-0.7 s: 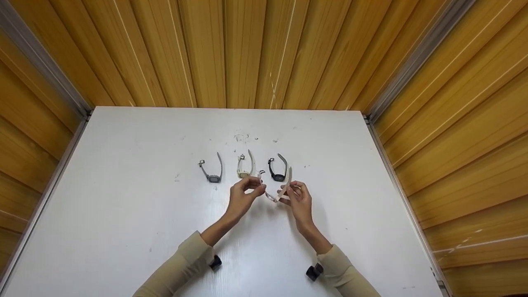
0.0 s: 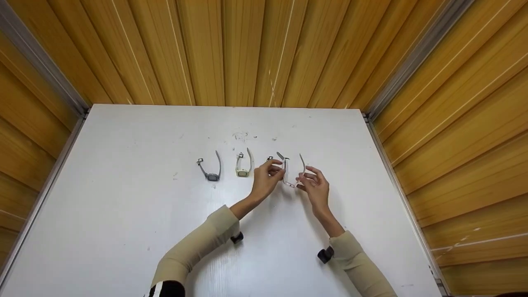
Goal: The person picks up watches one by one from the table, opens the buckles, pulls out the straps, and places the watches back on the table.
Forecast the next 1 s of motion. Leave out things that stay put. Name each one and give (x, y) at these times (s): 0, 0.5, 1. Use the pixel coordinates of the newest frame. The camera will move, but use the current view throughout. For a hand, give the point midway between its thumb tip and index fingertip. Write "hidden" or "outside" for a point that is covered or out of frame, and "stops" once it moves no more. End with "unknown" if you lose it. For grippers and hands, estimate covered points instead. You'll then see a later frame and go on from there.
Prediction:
pale pink wristwatch: (290, 184) (305, 172) (306, 173)
left hand: (289, 170) (303, 161) (304, 163)
right hand: (307, 174) (319, 163) (319, 165)

